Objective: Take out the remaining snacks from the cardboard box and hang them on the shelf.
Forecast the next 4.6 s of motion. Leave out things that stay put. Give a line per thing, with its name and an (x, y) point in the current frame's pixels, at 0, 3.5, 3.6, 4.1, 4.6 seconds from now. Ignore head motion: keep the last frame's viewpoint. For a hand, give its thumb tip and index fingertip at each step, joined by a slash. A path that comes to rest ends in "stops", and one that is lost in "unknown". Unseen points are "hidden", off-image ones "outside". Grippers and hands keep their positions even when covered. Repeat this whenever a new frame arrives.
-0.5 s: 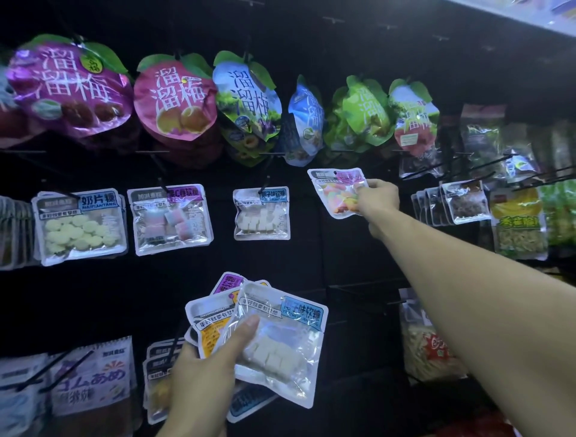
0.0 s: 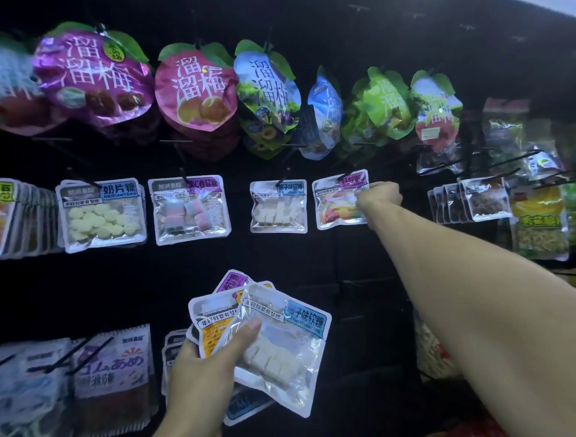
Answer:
white coconut candy packet with blue label: (278, 349) (286, 203) stops
orange mango candy packet: (216, 326) (154, 392) (146, 392) outside outside
pink marshmallow packet with purple label: (233, 282) (148, 324) (140, 327) (103, 367) outside
white coconut candy packet with blue label: (248, 405) outside outside outside outside
left hand: (270, 319)/(241, 314) (154, 361)/(151, 361) (149, 365)/(146, 363) (89, 414)/(86, 410) outside
right hand: (359, 195)/(360, 190) (297, 205)/(317, 191) (286, 213)/(309, 197) outside/(148, 381) outside

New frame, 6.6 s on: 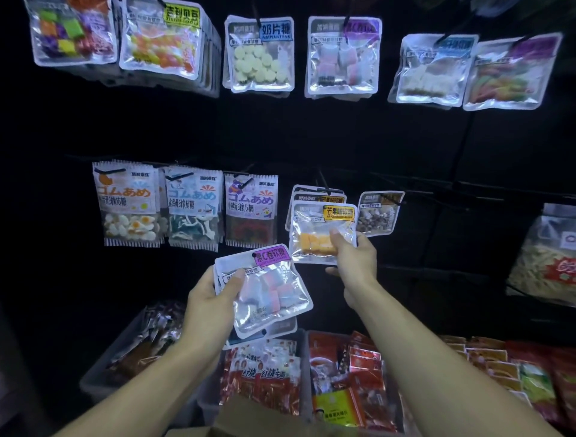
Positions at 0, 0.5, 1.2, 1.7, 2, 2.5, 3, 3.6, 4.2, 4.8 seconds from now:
orange mango candy packet: (323, 232) (320, 231) (317, 213) stops
pink marshmallow packet with purple label: (264, 289) (269, 292) (241, 301) (266, 292) (305, 236) (353, 40) (345, 34) (345, 37) (343, 50) (343, 53)
white coconut candy packet with blue label: (270, 331) (273, 330) (245, 339) (221, 291) (250, 239) (260, 121) (237, 142) (241, 162) (259, 172) (264, 197)
left hand: (240, 269)/(251, 265) (247, 274)/(255, 265) (221, 286)/(228, 279) (242, 295)/(250, 285) (265, 239)/(272, 234) (252, 113)/(257, 110) (228, 131)/(237, 130) (234, 152)/(241, 153) (262, 217)/(255, 182) (260, 192)/(256, 162)
right hand: (335, 228)/(336, 229) (335, 229)/(333, 233) (286, 265)/(281, 276) (272, 299)/(284, 299) (315, 241)/(322, 241) (365, 40)/(375, 52) (363, 29)/(370, 36) (362, 34)/(366, 42) (355, 44)/(361, 57) (243, 126)/(250, 122)

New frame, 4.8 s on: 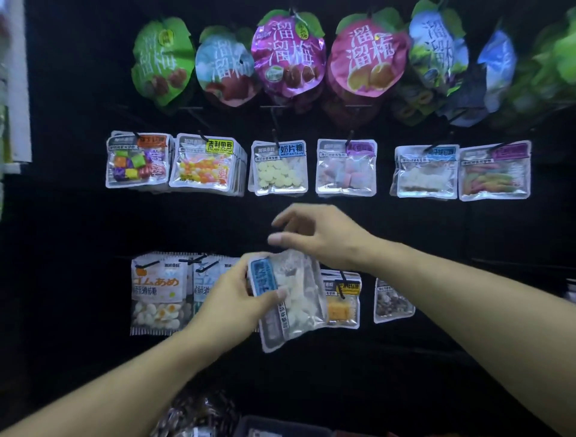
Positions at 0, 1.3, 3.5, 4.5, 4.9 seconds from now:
white coconut candy packet with blue label: (288, 298) (438, 158) hidden hidden hidden
left hand: (285, 294)/(280, 266) (427, 187)/(423, 142) unknown
right hand: (270, 239)/(274, 231) (458, 140)/(475, 136) outside outside outside

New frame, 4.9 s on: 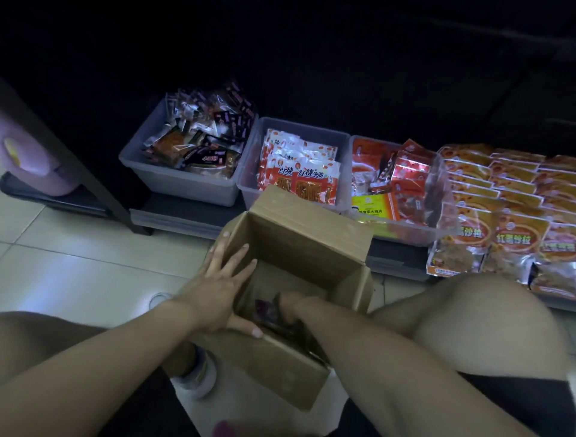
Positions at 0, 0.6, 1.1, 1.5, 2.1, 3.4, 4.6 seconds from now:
orange mango candy packet: hidden hidden (280, 267) (319, 178) (426, 65) outside outside
gummy worm packet with purple label: (270, 314) (273, 316) (277, 232) (358, 136) (339, 123) outside hidden
left hand: (265, 337)/(255, 259) (264, 329)/(261, 256) (286, 253)/(247, 199) (307, 182)/(306, 170) (321, 124)/(319, 126) outside unknown
right hand: (278, 316)/(284, 305) (275, 308)/(284, 303) (288, 248)/(291, 247) (354, 160)/(349, 161) (474, 45)/(466, 47) outside unknown

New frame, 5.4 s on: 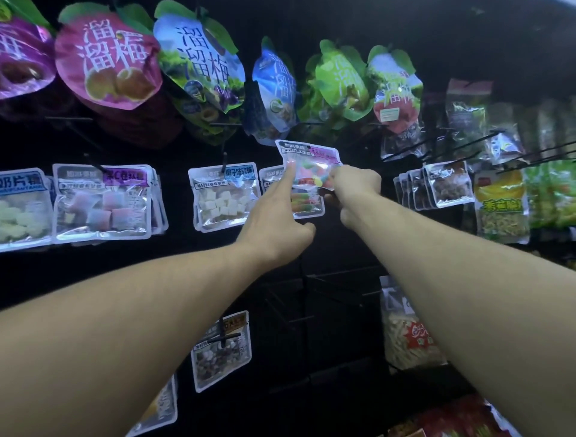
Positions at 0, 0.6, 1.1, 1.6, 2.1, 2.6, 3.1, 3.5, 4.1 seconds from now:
gummy worm packet with purple label: (309, 165) (318, 161) (316, 162) (312, 162) (313, 174) (307, 162) (307, 160) (302, 176) (290, 188)
left hand: (307, 223)/(291, 157) (319, 204)/(309, 147) (314, 210)/(310, 166) (303, 205)/(303, 174) (299, 225)/(301, 191) (296, 215)/(292, 171) (300, 210)/(298, 164) (296, 227)/(295, 183) (255, 267)/(253, 213)
right hand: (337, 181)/(328, 176) (338, 172)/(335, 165) (339, 169)/(340, 168) (339, 169)/(340, 167) (340, 171)/(330, 169) (341, 171)/(329, 170) (341, 165)/(337, 168) (331, 179)/(324, 180) (313, 185)/(311, 177)

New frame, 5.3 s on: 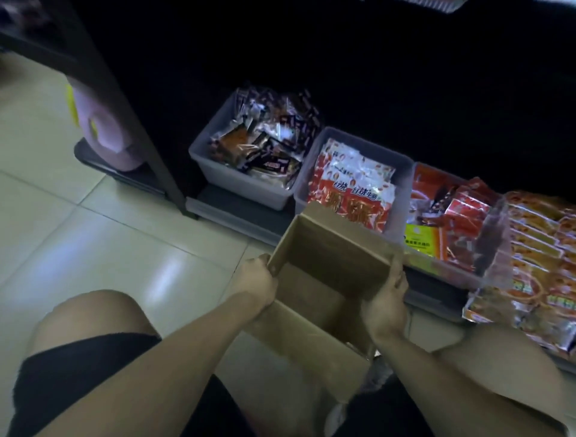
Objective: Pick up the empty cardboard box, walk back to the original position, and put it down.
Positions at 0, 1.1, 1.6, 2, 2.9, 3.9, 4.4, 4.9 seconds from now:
open brown cardboard box: (322, 293) hidden hidden hidden outside outside outside outside

